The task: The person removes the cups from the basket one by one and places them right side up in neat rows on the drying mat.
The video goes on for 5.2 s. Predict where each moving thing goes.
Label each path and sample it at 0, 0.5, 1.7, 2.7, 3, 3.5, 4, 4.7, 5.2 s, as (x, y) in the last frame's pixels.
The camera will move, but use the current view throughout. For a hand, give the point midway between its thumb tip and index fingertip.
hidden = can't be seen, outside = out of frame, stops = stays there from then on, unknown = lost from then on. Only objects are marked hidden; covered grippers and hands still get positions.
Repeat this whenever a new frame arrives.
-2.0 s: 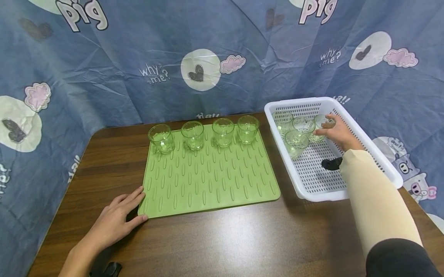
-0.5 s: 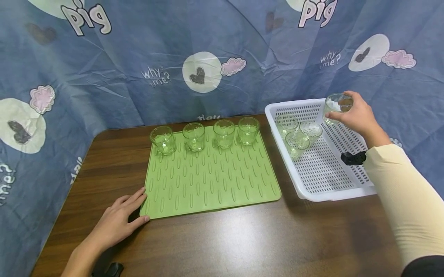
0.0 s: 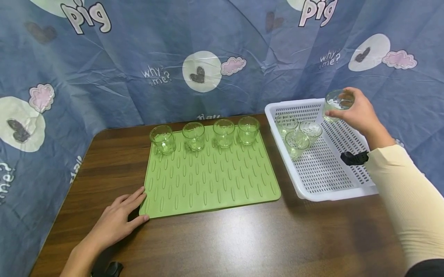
clear green glass cup: (338, 105) (317, 98) (215, 136) (173, 165) (165, 172) (159, 180) (157, 182) stops
right hand: (327, 98) (304, 93) (204, 137) (163, 165) (156, 170) (150, 177) (148, 179) stops

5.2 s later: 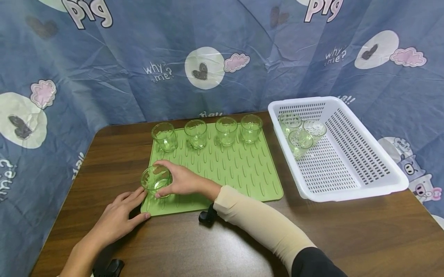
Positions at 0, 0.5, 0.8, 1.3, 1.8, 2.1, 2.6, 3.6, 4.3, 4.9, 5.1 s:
right hand: (148, 179) (148, 178) (152, 175) (188, 167) (207, 168) (229, 157) (272, 130) (303, 119) (313, 121) (303, 127) (303, 128)

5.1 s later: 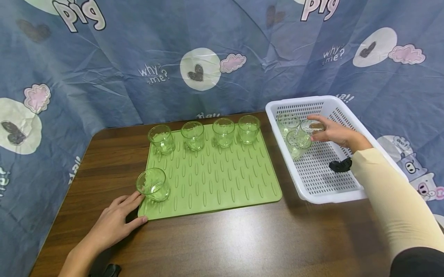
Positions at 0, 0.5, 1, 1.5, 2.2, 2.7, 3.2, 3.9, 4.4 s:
clear green glass cup: (311, 132) (311, 131) (319, 120) (326, 110) (326, 112) (325, 106) (308, 103) (262, 117) (239, 137)
right hand: (301, 128) (301, 127) (312, 112) (319, 102) (317, 103) (314, 98) (295, 98) (248, 114) (228, 135)

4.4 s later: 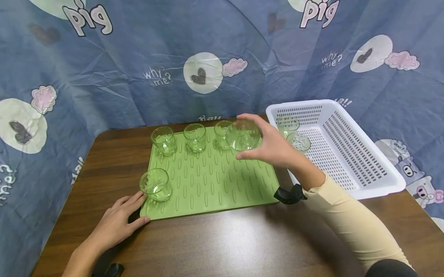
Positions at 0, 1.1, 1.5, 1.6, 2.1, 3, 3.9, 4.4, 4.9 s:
clear green glass cup: (243, 136) (213, 169) (202, 176) (200, 178) (196, 181) stops
right hand: (230, 136) (201, 168) (189, 174) (188, 175) (184, 178) stops

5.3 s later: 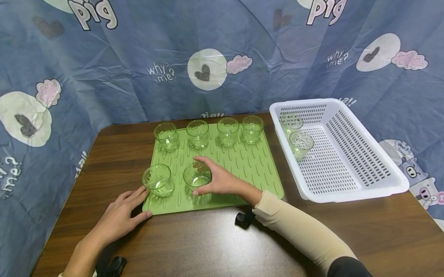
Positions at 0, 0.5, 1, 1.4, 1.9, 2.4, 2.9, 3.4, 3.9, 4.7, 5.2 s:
clear green glass cup: (301, 145) (301, 145) (301, 145) (301, 145) (301, 145) (301, 145) (301, 143) (301, 144) (302, 141) (310, 129) (314, 125)
right hand: (187, 174) (195, 164) (222, 155) (270, 136) (298, 121) (294, 134) (290, 141) (290, 142) (291, 139) (299, 126) (302, 120)

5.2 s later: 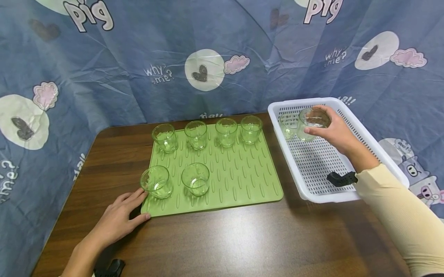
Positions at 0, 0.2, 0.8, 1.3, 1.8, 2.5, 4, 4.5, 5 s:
clear green glass cup: (312, 124) (312, 123) (306, 120) (304, 117) (283, 122) (252, 142) (233, 175) stops
right hand: (300, 119) (300, 119) (295, 117) (290, 115) (269, 121) (239, 142) (222, 172) stops

